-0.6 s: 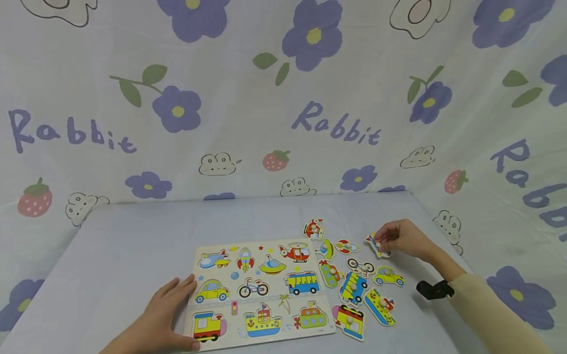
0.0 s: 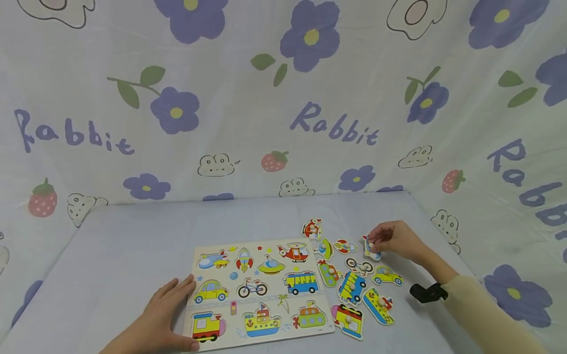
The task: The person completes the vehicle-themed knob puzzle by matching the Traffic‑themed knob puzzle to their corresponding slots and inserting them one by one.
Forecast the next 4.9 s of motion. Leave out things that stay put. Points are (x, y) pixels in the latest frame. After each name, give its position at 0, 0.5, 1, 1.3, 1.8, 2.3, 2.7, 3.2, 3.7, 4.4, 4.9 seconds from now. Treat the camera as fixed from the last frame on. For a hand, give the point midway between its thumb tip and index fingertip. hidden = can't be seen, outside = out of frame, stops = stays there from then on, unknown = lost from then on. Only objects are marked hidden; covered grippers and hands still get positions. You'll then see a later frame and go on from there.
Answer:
airplane puzzle piece: (371, 248) (364, 246) (347, 245) (334, 247) (309, 245) (277, 244) (256, 245) (230, 254) (218, 257) (210, 261) (209, 263)
right hand: (367, 238) (361, 236) (345, 234) (333, 235) (311, 234) (284, 232) (265, 233) (244, 239) (232, 243) (225, 248) (225, 249)

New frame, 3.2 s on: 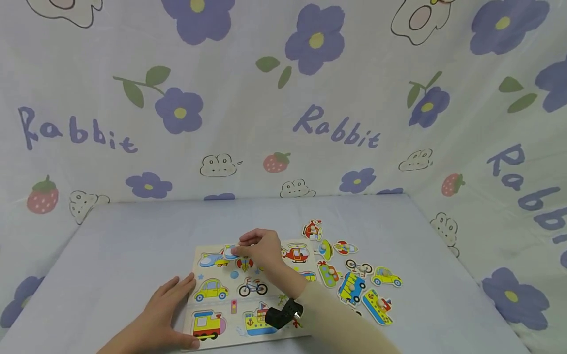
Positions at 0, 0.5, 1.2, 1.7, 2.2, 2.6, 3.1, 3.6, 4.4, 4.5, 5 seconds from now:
airplane puzzle piece: (232, 253) (221, 256) (212, 260) stops
right hand: (246, 238) (234, 242) (226, 248) stops

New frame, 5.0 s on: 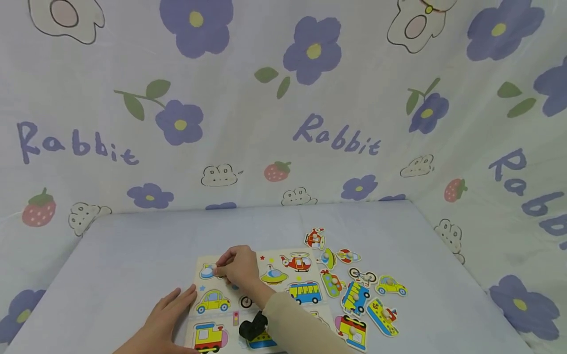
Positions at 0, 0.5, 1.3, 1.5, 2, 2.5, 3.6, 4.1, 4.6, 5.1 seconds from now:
right hand: (227, 259) (230, 260) (265, 240) (271, 237) (296, 232) (319, 232) (349, 242) stops

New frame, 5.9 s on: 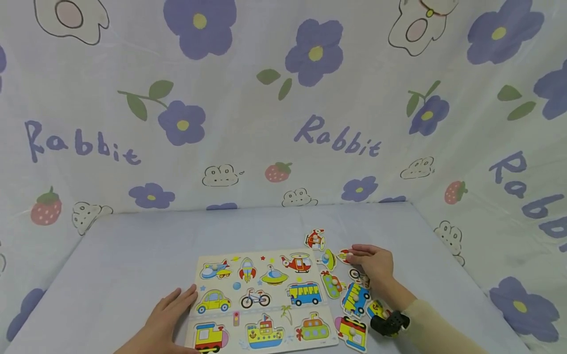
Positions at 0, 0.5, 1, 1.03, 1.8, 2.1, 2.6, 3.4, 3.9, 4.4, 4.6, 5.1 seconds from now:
rocket puzzle piece: (347, 256) (348, 256) (348, 256) (348, 256) (350, 256) (347, 254) (338, 252) (322, 254) (310, 256) (297, 256) (288, 258) (270, 261)
right hand: (349, 243) (349, 243) (349, 243) (349, 243) (352, 241) (349, 240) (341, 238) (324, 241) (313, 243) (301, 242) (293, 244) (276, 248)

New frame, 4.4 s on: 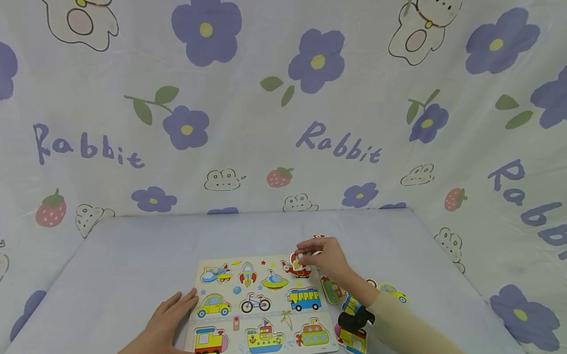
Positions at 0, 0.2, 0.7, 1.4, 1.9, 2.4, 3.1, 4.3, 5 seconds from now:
rocket puzzle piece: (298, 261) (289, 262) (271, 265) (256, 273) (251, 277) stops
right hand: (301, 247) (294, 248) (276, 252) (261, 258) (257, 263) (253, 263) (252, 263) (253, 263) (257, 257)

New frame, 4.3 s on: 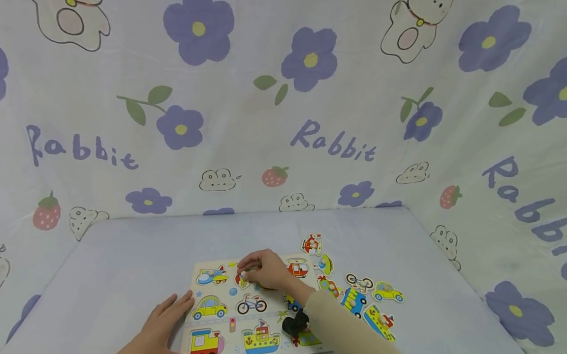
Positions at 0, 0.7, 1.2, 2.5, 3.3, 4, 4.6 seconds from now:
right hand: (249, 263) (253, 258) (282, 240) (328, 246) (323, 254) stops

